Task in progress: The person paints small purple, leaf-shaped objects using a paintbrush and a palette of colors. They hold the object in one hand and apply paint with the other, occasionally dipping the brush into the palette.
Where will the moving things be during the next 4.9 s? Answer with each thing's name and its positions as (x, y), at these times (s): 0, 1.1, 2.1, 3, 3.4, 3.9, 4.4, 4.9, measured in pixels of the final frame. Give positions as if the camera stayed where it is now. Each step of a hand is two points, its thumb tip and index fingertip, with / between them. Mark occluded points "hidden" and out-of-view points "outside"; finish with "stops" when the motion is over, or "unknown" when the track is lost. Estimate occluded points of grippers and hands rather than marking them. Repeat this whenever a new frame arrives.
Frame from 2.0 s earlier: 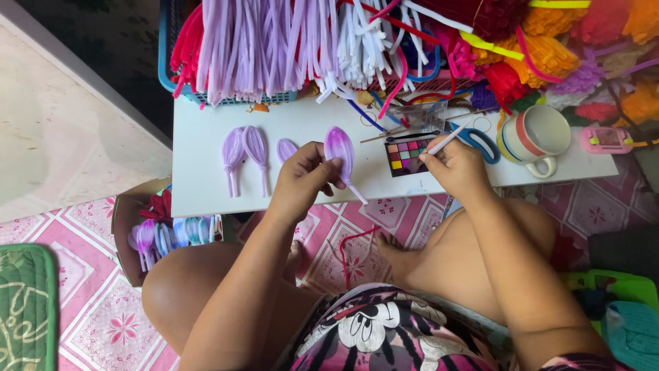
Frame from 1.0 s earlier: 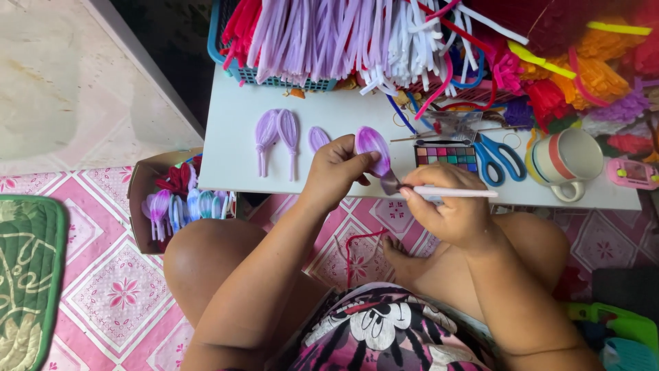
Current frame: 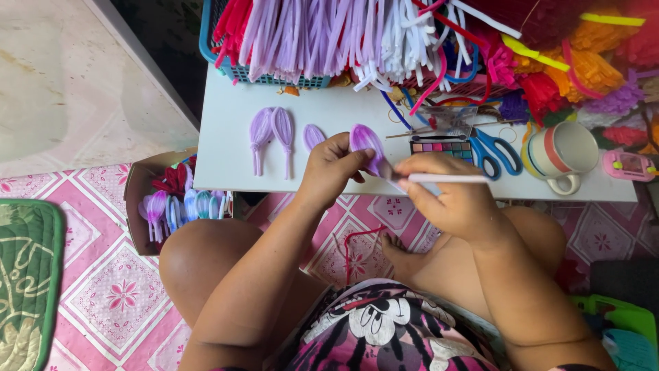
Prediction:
pale pink makeup brush: (432, 178) (475, 147) (464, 152) (432, 187) (445, 166) (469, 167) (456, 152) (455, 149)
purple pipe-cleaner petal: (368, 150) (366, 154) (371, 162) (371, 161) (372, 160) (377, 158) (382, 168) (383, 171)
left hand: (370, 151)/(368, 157) (368, 152)/(366, 156) (372, 161)/(370, 163) (368, 159)/(372, 165) (373, 157)/(374, 162) (378, 157)/(372, 161) (381, 169)/(387, 155) (381, 173)/(389, 156)
right hand: (404, 181)/(402, 171) (450, 154)/(460, 153) (459, 143)/(455, 153) (391, 188)/(401, 183) (400, 166)/(409, 162) (418, 164)/(423, 161) (408, 139)/(415, 135) (405, 146)/(413, 139)

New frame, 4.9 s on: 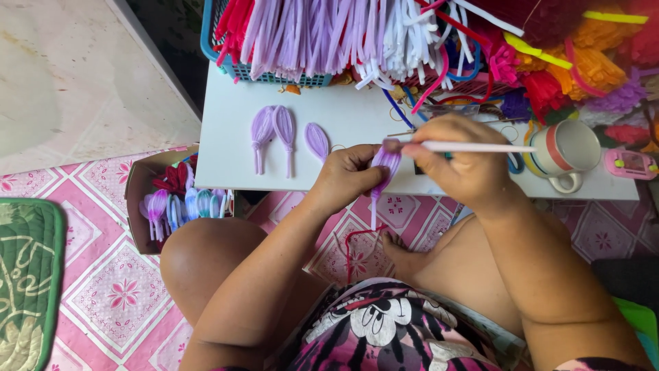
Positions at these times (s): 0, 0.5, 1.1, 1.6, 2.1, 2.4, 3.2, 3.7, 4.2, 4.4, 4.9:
pale pink makeup brush: (457, 147) (481, 131) (459, 155) (502, 142) (448, 155) (459, 148) (491, 123) (506, 122) (472, 141) (467, 144) (473, 142)
purple pipe-cleaner petal: (384, 170) (381, 169) (380, 171) (386, 176) (384, 177) (385, 177) (249, 123) (241, 127) stops
purple pipe-cleaner petal: (317, 142) (317, 142) (317, 142) (317, 142) (317, 142) (317, 142) (317, 142) (316, 137) (314, 132) (335, 135) (387, 148)
left hand: (382, 172)/(390, 155) (379, 172)/(386, 157) (379, 174)/(386, 160) (386, 178)/(394, 162) (383, 179)/(394, 162) (382, 180)/(396, 163) (249, 116)/(244, 115) (327, 144)/(302, 135) (312, 147)/(300, 134) (323, 143)/(321, 145) (380, 160)/(374, 157)
right hand: (406, 145)/(414, 137) (451, 140)/(461, 139) (445, 159)/(452, 155) (453, 142)/(459, 141) (412, 148)/(422, 143) (417, 144)/(426, 138) (460, 123)/(458, 128) (469, 128)/(469, 123) (449, 154)/(453, 148) stops

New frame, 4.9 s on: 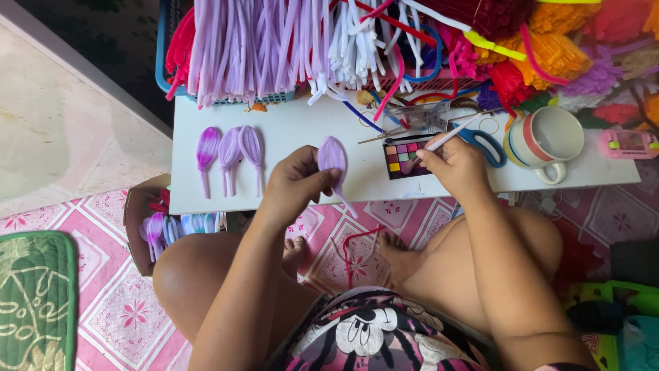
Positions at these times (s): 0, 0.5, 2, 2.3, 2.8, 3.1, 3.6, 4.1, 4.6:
pale pink makeup brush: (441, 141) (462, 133) (405, 175) (426, 160) (456, 136) (442, 140) (456, 132) (424, 153) (411, 150)
purple pipe-cleaner petal: (333, 164) (353, 179) (350, 184) (353, 183) (342, 176) (343, 180) (343, 181) (343, 181) (349, 182)
left hand: (336, 173)/(331, 171) (355, 186)/(366, 166) (358, 190)/(372, 167) (356, 192)/(370, 168) (342, 183)/(354, 164) (341, 185)/(353, 167) (342, 184)/(353, 167) (344, 185)/(359, 166) (347, 186)/(361, 170)
right hand: (421, 153)/(425, 150) (412, 146)/(414, 140) (364, 173)/(370, 164) (390, 163)/(394, 156) (430, 145)/(431, 142) (421, 151)/(423, 149) (426, 143)/(432, 138) (376, 160)/(381, 150) (369, 158)/(368, 149)

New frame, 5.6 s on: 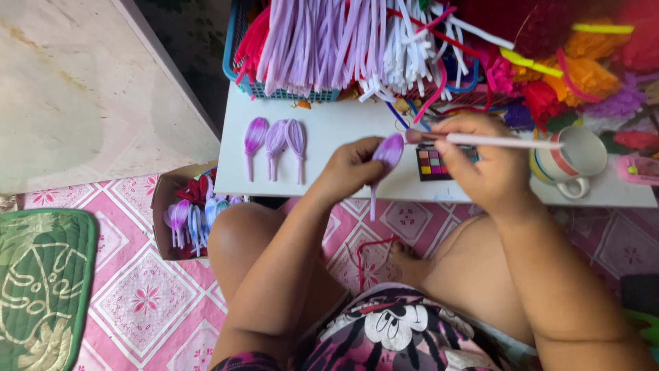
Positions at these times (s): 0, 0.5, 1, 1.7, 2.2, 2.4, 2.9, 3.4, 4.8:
pale pink makeup brush: (482, 140) (551, 131) (517, 144) (495, 153) (507, 90) (556, 78) (523, 90) (498, 100) (465, 157)
purple pipe-cleaner petal: (386, 159) (361, 132) (562, 145) (476, 137) (434, 133) (417, 113) (409, 113) (402, 118) (389, 111)
left hand: (384, 167)/(396, 152) (354, 141)/(370, 132) (491, 171)/(513, 141) (362, 159)/(368, 140) (404, 158)/(411, 144) (414, 124)/(419, 121) (403, 123)/(411, 122) (396, 125)/(404, 126) (398, 114)/(394, 117)
right hand: (437, 142)/(442, 130) (502, 140)/(509, 128) (452, 163)/(465, 164) (479, 165)/(481, 157) (474, 110)/(474, 104) (522, 88)/(524, 75) (473, 84)/(471, 75) (458, 90)/(460, 80) (457, 165)/(462, 160)

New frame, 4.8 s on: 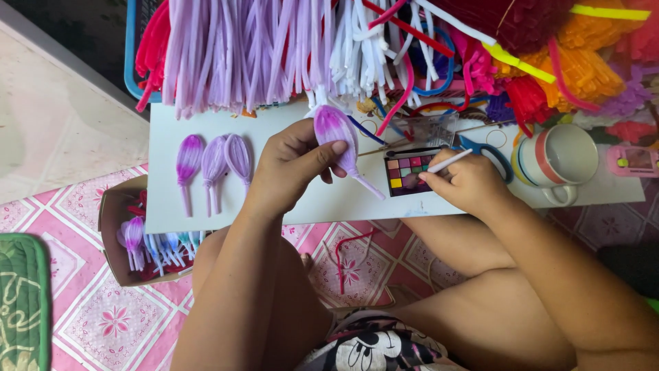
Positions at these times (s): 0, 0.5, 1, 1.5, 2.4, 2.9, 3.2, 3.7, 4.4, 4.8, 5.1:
pale pink makeup brush: (438, 167) (479, 147) (496, 133) (422, 199) (379, 142) (380, 144) (426, 134) (452, 172) (444, 172) (441, 184) (424, 193)
right hand: (428, 176)/(434, 170) (433, 159)/(438, 154) (432, 146)/(440, 139) (370, 186)/(379, 178) (368, 148)/(372, 155) (364, 157)/(366, 158) (409, 136)/(395, 134) (428, 178)/(427, 171) (430, 174)/(433, 167) (398, 175)/(401, 162) (386, 181)/(388, 172)

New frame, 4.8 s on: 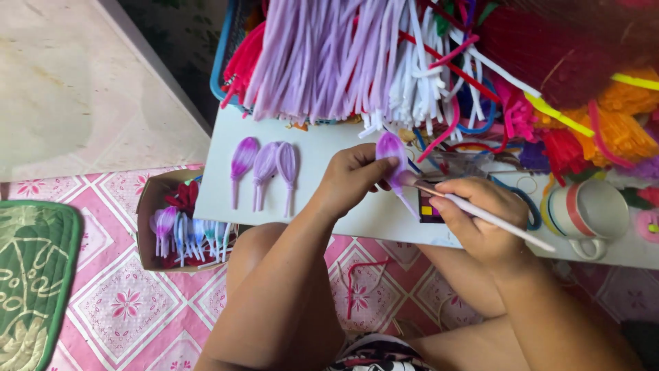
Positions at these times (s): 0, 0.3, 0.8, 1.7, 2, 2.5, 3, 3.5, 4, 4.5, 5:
pale pink makeup brush: (477, 211) (462, 216) (430, 225) (484, 206) (486, 204) (449, 204) (443, 194) (469, 195) (471, 196) (479, 211) (481, 207)
left hand: (395, 160)/(395, 169) (396, 156)/(397, 167) (392, 154)/(391, 166) (383, 149)/(384, 161) (383, 156)/(386, 168) (387, 161)/(385, 175) (394, 160)/(375, 178) (396, 161)/(392, 175) (397, 160)/(392, 175) (398, 162)/(394, 176) (392, 162)/(392, 171)
right hand: (436, 197)/(441, 186) (426, 200)/(429, 193) (402, 205)/(400, 197) (467, 210)/(469, 204) (465, 209)/(471, 201) (412, 196)/(426, 190) (409, 196)/(427, 193) (423, 196)/(439, 194) (430, 197)/(442, 195) (440, 209)/(443, 194) (460, 215)/(461, 208)

